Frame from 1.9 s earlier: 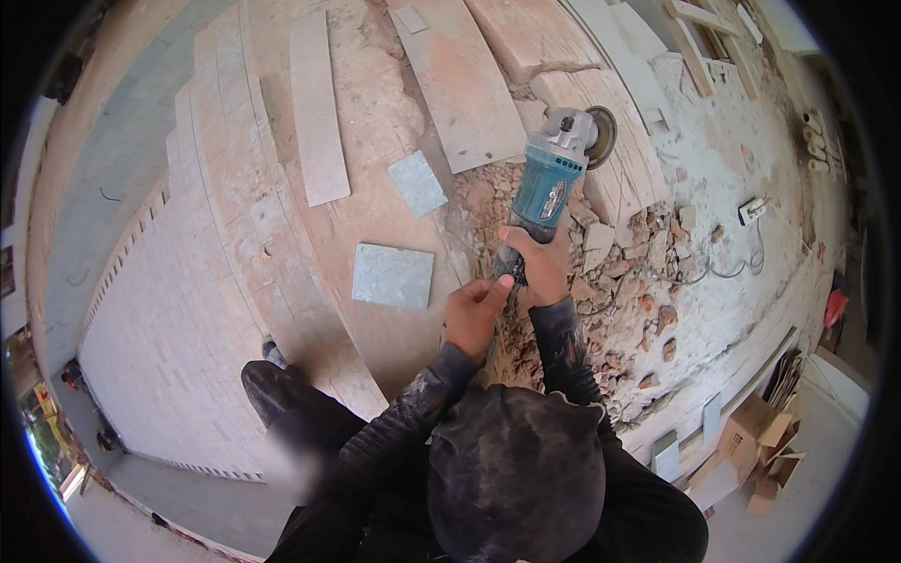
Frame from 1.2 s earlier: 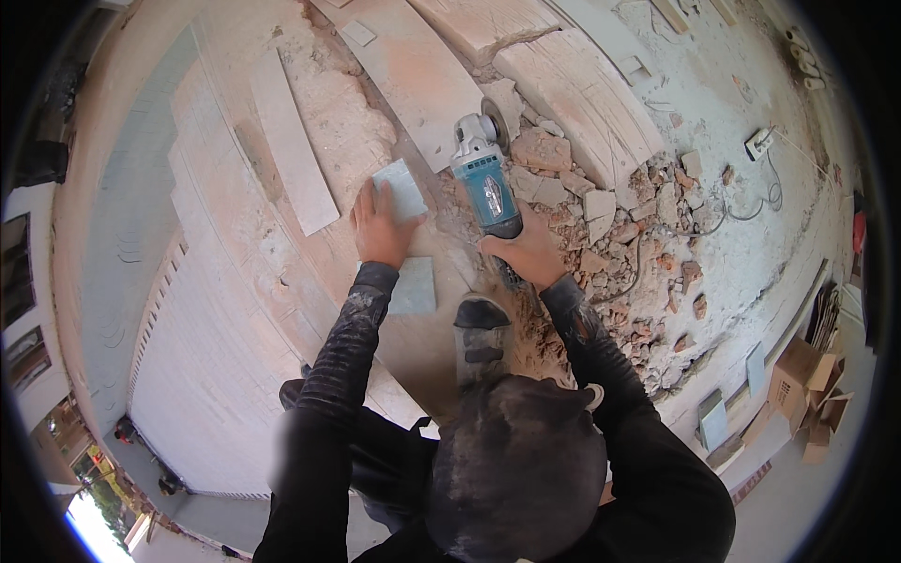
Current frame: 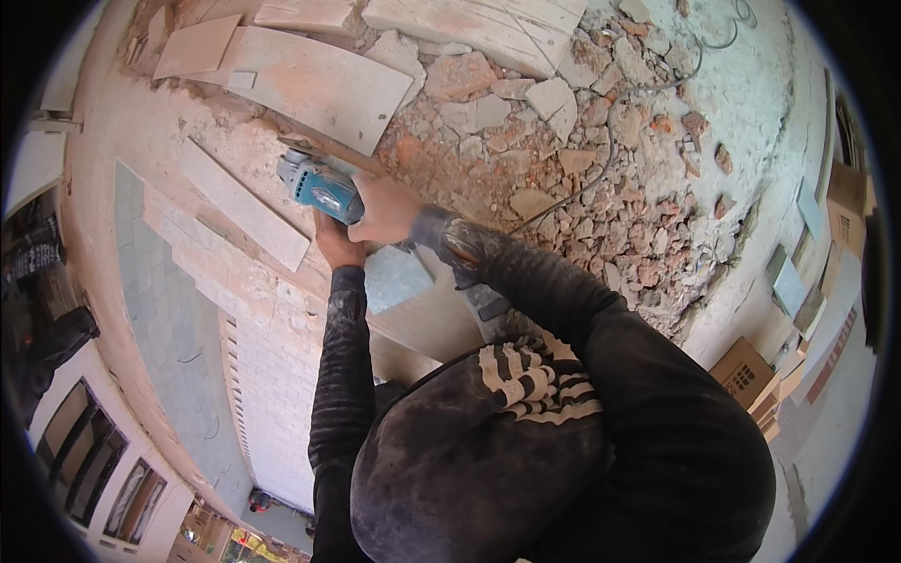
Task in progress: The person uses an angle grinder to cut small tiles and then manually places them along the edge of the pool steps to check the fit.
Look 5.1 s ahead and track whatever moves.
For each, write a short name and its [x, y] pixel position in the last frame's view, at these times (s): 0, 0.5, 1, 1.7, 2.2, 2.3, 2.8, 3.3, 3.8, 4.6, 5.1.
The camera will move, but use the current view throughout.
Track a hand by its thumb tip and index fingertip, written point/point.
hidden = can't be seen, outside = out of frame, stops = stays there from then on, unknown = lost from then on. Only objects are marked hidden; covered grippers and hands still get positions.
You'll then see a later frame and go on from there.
teal angle grinder: [325, 193] [321, 188] [320, 187] [323, 187] [325, 187] [325, 187] [325, 187] [326, 188] [330, 189] [338, 192] [344, 194]

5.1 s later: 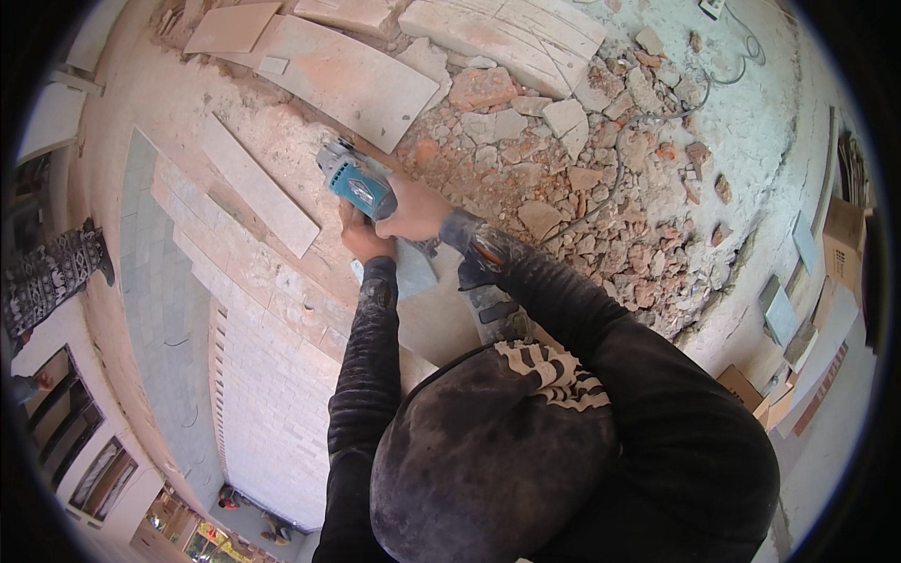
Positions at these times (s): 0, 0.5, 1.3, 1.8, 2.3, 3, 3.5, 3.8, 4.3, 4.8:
teal angle grinder: [360, 186] [367, 189] [360, 188] [367, 191] [379, 199] [460, 121] [450, 123] stops
small light blue tile: hidden hidden hidden hidden [339, 178] [324, 171] [352, 180] [360, 175] [365, 173] [357, 177]
left hand: [377, 204]/[364, 190] [377, 207]/[367, 193] [382, 206]/[367, 193] [384, 205]/[367, 192] [379, 205]/[360, 189] [291, 172]/[295, 171] [321, 173]/[327, 175] [334, 161]/[332, 158] [359, 152]/[337, 156] [360, 153]/[346, 145]
right hand: [383, 226]/[392, 190] [390, 230]/[400, 192] [382, 228]/[394, 192] [389, 231]/[398, 191] [402, 241]/[407, 202] [466, 175]/[473, 131] [458, 172]/[463, 139] stops

